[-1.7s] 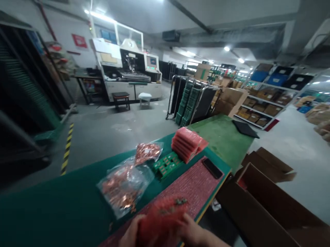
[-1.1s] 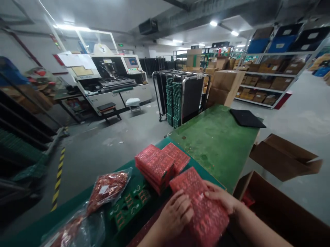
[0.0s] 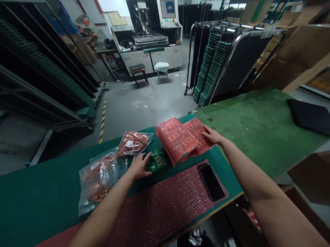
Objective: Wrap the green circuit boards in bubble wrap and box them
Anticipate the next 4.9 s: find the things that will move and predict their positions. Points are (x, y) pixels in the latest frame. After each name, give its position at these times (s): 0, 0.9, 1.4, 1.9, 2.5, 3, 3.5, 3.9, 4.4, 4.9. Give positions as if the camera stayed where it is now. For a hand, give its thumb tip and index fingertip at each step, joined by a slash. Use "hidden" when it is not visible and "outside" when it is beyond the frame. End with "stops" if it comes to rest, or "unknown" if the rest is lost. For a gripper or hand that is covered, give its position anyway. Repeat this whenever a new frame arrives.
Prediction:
pink bubble wrap sheet: (139, 214) (139, 214) (139, 214) (147, 219) (158, 216) (151, 234) outside outside (136, 243) (139, 245)
black smartphone: (211, 183) (211, 183) (209, 171) (215, 174) (236, 176) (227, 176) (212, 175) (216, 180) stops
green circuit board: (152, 161) (187, 195) (189, 190) (190, 190) (190, 190) (190, 190) (189, 194) (187, 189) stops
right hand: (202, 133)/(203, 126) (196, 197)/(192, 182) (206, 189)/(203, 176) (218, 184)/(218, 170) (238, 184)/(239, 174) (229, 186)/(228, 175) (216, 187)/(211, 177) (200, 205)/(199, 182) (221, 182)/(217, 182) (221, 181)/(219, 182)

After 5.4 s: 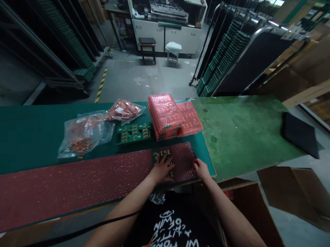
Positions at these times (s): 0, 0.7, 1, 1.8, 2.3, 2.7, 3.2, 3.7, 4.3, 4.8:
pink bubble wrap sheet: (103, 180) (87, 186) (76, 192) (84, 188) (84, 188) (84, 188) (84, 188) (84, 188) (84, 188) (65, 195)
green circuit board: (135, 132) (135, 132) (135, 132) (135, 133) (133, 133) (160, 169) (162, 167) stops
left hand: (173, 182)/(175, 165) (164, 155)/(161, 151) (151, 159)/(149, 158) (135, 143)/(135, 126) (124, 136)/(124, 134) (156, 165)/(156, 165) (157, 164)/(156, 164) (156, 165)/(155, 167) (155, 171)/(153, 162) (155, 172)/(154, 163)
right hand: (194, 163)/(192, 163) (177, 167)/(175, 167) (156, 172)/(153, 170) (161, 179)/(158, 170) (162, 179)/(159, 169) unknown

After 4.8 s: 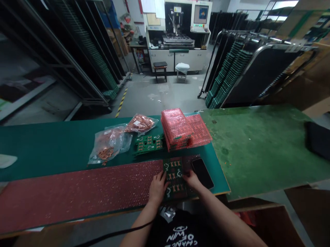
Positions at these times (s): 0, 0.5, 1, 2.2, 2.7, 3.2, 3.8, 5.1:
pink bubble wrap sheet: (101, 190) (67, 200) (53, 200) (73, 197) (73, 197) (66, 199) (46, 203) (42, 205)
green circuit board: (150, 143) (150, 143) (150, 143) (152, 181) (154, 181) (150, 183) hidden hidden
green circuit board: hidden hidden hidden (150, 145) (150, 145) (150, 145) (150, 145) (126, 194)
left hand: (166, 181)/(166, 172) (149, 178)/(150, 178) (141, 160)/(140, 151) (149, 195)/(145, 182) (148, 197)/(146, 180) (143, 197)/(143, 180) (115, 189)/(118, 188) (112, 191)/(117, 184)
right hand: (183, 176)/(183, 173) (150, 182)/(155, 161) (140, 188)/(142, 171) (159, 187)/(161, 174) (160, 186)/(163, 175) (153, 187)/(155, 182) (124, 184)/(125, 176) (132, 190)/(125, 182)

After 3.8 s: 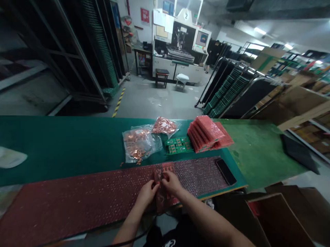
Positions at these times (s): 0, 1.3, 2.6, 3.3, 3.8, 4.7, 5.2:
pink bubble wrap sheet: (93, 199) (91, 201) (97, 200) (72, 207) (84, 192) (71, 206) (72, 209)
green circuit board: (178, 145) (167, 189) (166, 184) hidden hidden hidden hidden
green circuit board: hidden (178, 146) (178, 146) (178, 146) (178, 146) (178, 149) (138, 191)
left hand: (158, 184)/(157, 183) (158, 185)/(155, 180) (159, 193)/(154, 180) (137, 193)/(140, 191) (125, 191)/(125, 188) (125, 191)/(123, 191) (125, 193)/(124, 191)
right hand: (165, 179)/(163, 172) (174, 184)/(165, 177) (174, 180)/(173, 176) (139, 188)/(144, 181) (161, 159)/(162, 163) (179, 153)/(180, 160) (146, 187)/(147, 192)

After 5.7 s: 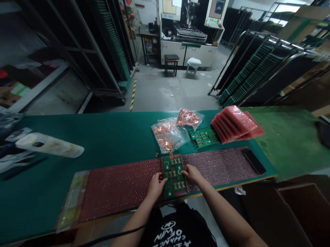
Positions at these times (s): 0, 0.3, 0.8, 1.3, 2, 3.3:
pink bubble wrap sheet: (129, 187) (129, 187) (119, 191) (117, 192) (112, 193) (130, 191)
left hand: (165, 178)/(163, 175) (164, 180)/(164, 174) (136, 174)/(146, 181) (136, 186)/(136, 176) (103, 202)/(102, 193) (102, 193)/(95, 188)
right hand: (182, 173)/(184, 174) (179, 175)/(184, 174) (138, 189)/(143, 182) (153, 181)/(156, 182) (122, 189)/(126, 184) (142, 184)/(145, 177)

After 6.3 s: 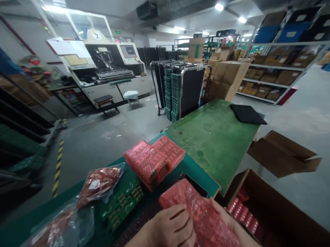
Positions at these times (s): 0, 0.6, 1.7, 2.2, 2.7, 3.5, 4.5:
pink bubble wrap sheet: (199, 214) (170, 145) stops
black smartphone: (197, 187) (197, 187) (197, 187) (197, 187) (195, 181) (196, 177) (200, 179)
green circuit board: (123, 203) (126, 203) (166, 225) (173, 210) (170, 213) (175, 212) hidden
left hand: (189, 237)/(195, 233) (122, 220)/(113, 208) (166, 219)/(151, 221) (178, 237)/(171, 212) (179, 232)/(175, 208) (186, 240)/(177, 213) unknown
right hand: (204, 201)/(192, 194) (171, 140)/(168, 136) (174, 221)/(170, 203) (184, 217)/(180, 202) (194, 200)/(193, 189) (201, 189)/(198, 173) (194, 200)/(191, 190)

